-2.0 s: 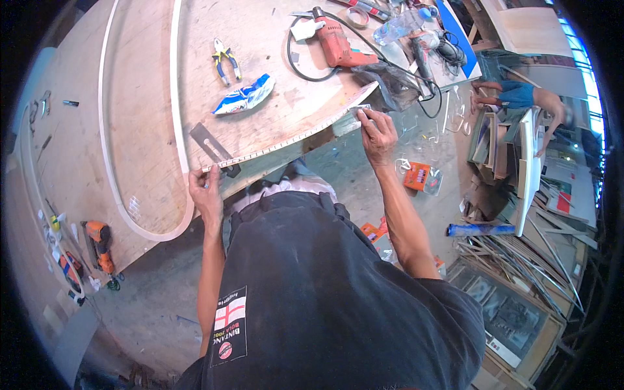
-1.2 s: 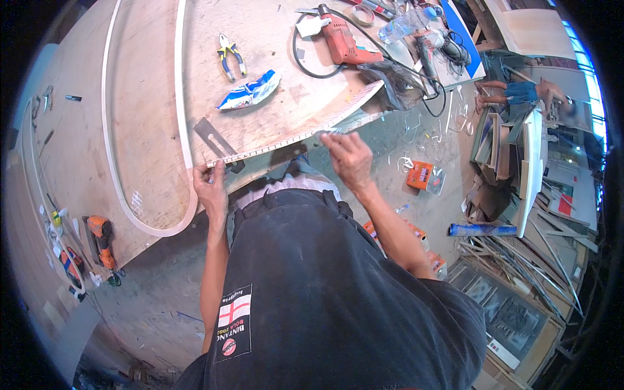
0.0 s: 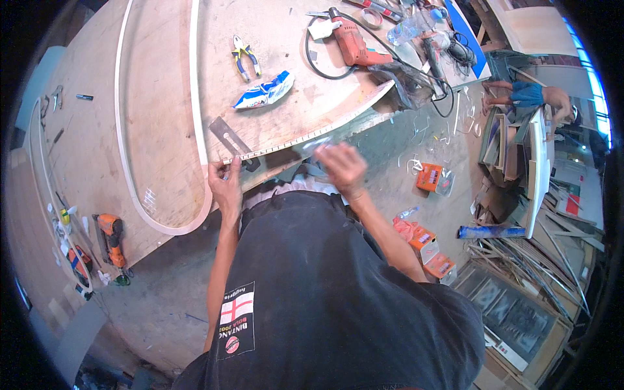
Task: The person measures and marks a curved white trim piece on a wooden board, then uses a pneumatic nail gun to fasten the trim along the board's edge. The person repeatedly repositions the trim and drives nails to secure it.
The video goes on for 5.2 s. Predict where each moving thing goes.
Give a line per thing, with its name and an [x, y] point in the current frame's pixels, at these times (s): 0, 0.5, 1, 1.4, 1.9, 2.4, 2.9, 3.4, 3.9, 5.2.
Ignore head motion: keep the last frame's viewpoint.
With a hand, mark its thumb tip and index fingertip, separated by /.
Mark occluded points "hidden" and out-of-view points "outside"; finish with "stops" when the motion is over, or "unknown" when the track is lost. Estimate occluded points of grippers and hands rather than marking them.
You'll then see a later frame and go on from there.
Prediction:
curved kerf-cut wooden strip: [315, 135] [321, 134] [334, 126] [336, 126] [351, 122] [349, 122] [350, 120] [346, 121] [353, 116] [326, 121]
small blue glue spreader: [318, 145] [356, 118] [395, 83] [365, 112] [414, 90] [445, 44] [458, 53] [397, 84] [404, 87] [357, 124]
left hand: [236, 157]/[230, 163] [234, 157]/[229, 162] [230, 158]/[225, 163] [229, 161]/[223, 165] [225, 164]/[218, 158] [217, 168]/[213, 163] [220, 167]/[221, 162] [221, 163]/[217, 155] [243, 127]/[240, 124] [284, 87]/[274, 79]
right hand: [327, 156]/[318, 150] [359, 134]/[351, 124] [396, 94]/[395, 83] [370, 122]/[366, 114] [419, 86]/[417, 87] [449, 41]/[444, 41] [465, 48]/[461, 48] [402, 80]/[398, 79] [411, 84]/[401, 78] [367, 120]/[363, 120]

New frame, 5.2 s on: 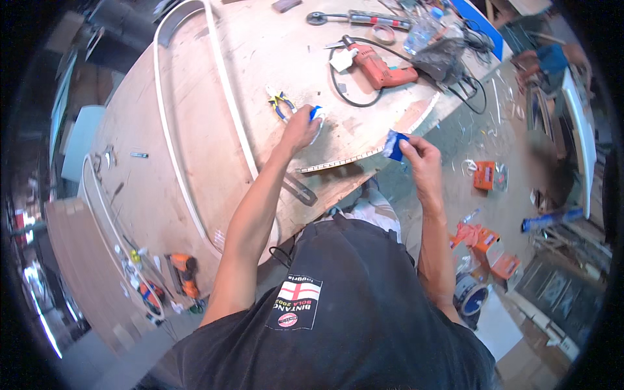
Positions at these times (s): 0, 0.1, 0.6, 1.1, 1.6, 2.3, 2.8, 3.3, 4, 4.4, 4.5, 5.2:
curved kerf-cut wooden strip: [375, 153] [375, 153] [375, 153] [375, 153] [375, 153] [370, 149] [366, 150] [360, 150] [357, 148] [361, 146] [366, 146] [371, 145]
small blue glue spreader: [395, 145] [378, 140] [342, 129] [351, 132] [394, 139] [385, 154] [361, 160] [337, 172] [332, 166] [379, 159] [396, 151] [381, 154]
blue and white glue pouch: [315, 121] [309, 123] [316, 133] [318, 127] [315, 119] [315, 133] stops
left hand: [325, 120]/[314, 113] [315, 118]/[315, 111] [321, 130]/[325, 122] [328, 132]/[335, 124] [332, 124]/[335, 114] [307, 177]/[302, 157] [305, 168]/[308, 162] [307, 167]/[309, 161] [309, 169]/[311, 162] [309, 169]/[309, 162] [307, 168]/[306, 162] [305, 169]/[305, 166]
right hand: [403, 141]/[401, 140] [383, 138]/[382, 138] [346, 122]/[344, 122] [355, 129]/[354, 126] [399, 135]/[395, 133] [386, 168]/[378, 158] [365, 175]/[355, 165] [344, 185]/[335, 176] [335, 180]/[329, 169] [385, 173]/[380, 163] [398, 165]/[392, 155] [384, 170]/[377, 160]

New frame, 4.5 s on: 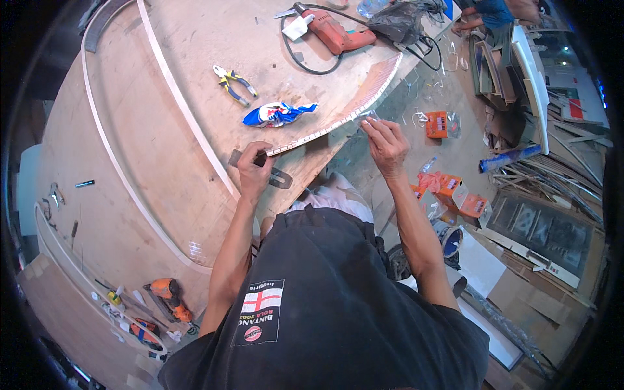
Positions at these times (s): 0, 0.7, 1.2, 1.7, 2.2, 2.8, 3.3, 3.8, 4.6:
small blue glue spreader: [368, 118] [352, 123] [320, 140] [291, 154] [277, 158] [282, 152] [287, 158] [284, 145] [275, 155]
right hand: [371, 132]/[365, 123] [356, 140]/[349, 131] [322, 158]/[314, 149] [299, 171]/[287, 161] [285, 177]/[273, 166] [291, 170]/[278, 162] [292, 167]/[288, 157] [280, 139]/[280, 135] [288, 172]/[280, 164]

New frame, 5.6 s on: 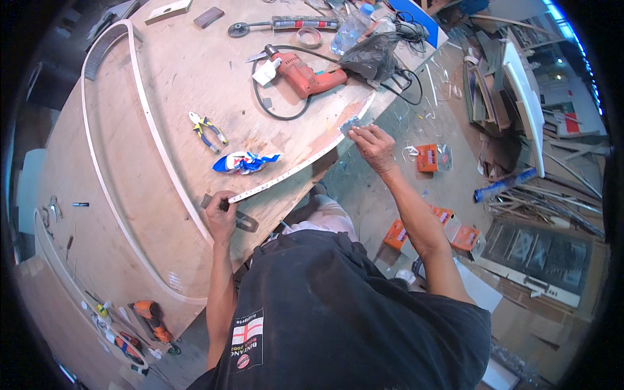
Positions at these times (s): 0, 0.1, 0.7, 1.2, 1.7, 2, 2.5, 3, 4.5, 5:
small blue glue spreader: [350, 126] [360, 116] [370, 106] [369, 94] [382, 87] [370, 94] [381, 97] hidden hidden hidden
slotted metal bevel gauge: [243, 220] [243, 220] [243, 220] [243, 220] [243, 220] [222, 212] [223, 219] stops
left hand: [234, 200]/[233, 197] [231, 201]/[231, 198] [223, 214]/[213, 204] [220, 214]/[212, 207] [232, 197]/[220, 196] [241, 204]/[229, 205] [249, 286]/[256, 288] [224, 282]/[241, 281] [268, 312]/[270, 314] [234, 314]/[242, 308]
right hand: [357, 139]/[351, 133] [365, 129]/[360, 122] [381, 114]/[376, 107] [379, 108]/[373, 101] [390, 94]/[384, 86] [375, 103]/[369, 95] [390, 97]/[388, 92] [245, 227]/[235, 224] [197, 249]/[183, 254] [178, 251]/[177, 250]

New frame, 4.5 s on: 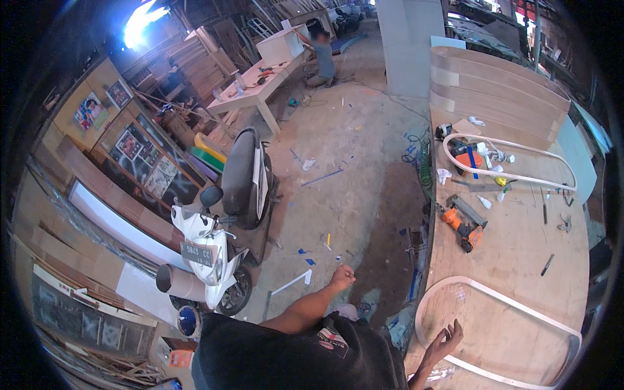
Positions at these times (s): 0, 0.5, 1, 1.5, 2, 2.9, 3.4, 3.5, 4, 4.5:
long oval wooden frame: [502, 333] [502, 333] [502, 333] [502, 333] [502, 333] [502, 333] [502, 333] [502, 333] [494, 353] [495, 347]
left hand: [355, 276]/[352, 274] [387, 264]/[382, 273] [451, 254]/[445, 266] [454, 250]/[449, 272] [459, 254]/[456, 276] [458, 246]/[453, 263] [473, 239]/[470, 255] [474, 223]/[476, 234] [444, 247]/[435, 252] [430, 283]/[433, 277]
right hand: [446, 332]/[457, 321] [462, 320]/[462, 316] [454, 288]/[457, 280] [460, 265]/[461, 266] [460, 286]/[461, 287] [464, 259]/[459, 267] [463, 265]/[463, 269] [461, 264]/[461, 266] [422, 320]/[424, 326] [420, 349]/[418, 355]

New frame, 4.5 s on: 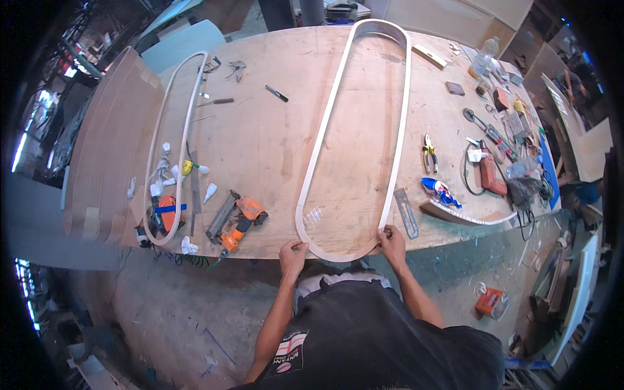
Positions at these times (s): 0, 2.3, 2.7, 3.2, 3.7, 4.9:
curved kerf-cut wooden strip: [466, 218] [451, 215] [456, 226] [384, 230] [310, 263] [318, 251]
long oval wooden frame: [363, 136] [361, 126] [360, 126] [355, 117] [345, 112] [356, 120]
left hand: [307, 244]/[299, 241] [330, 232]/[314, 230] [339, 230]/[322, 225] [343, 217]/[323, 212] [325, 213]/[307, 212] [352, 244]/[324, 222]
right hand: [379, 231]/[384, 228] [492, 223]/[491, 218] [498, 227]/[498, 222] [424, 224]/[421, 221] [362, 234]/[354, 233] [365, 228]/[355, 222]

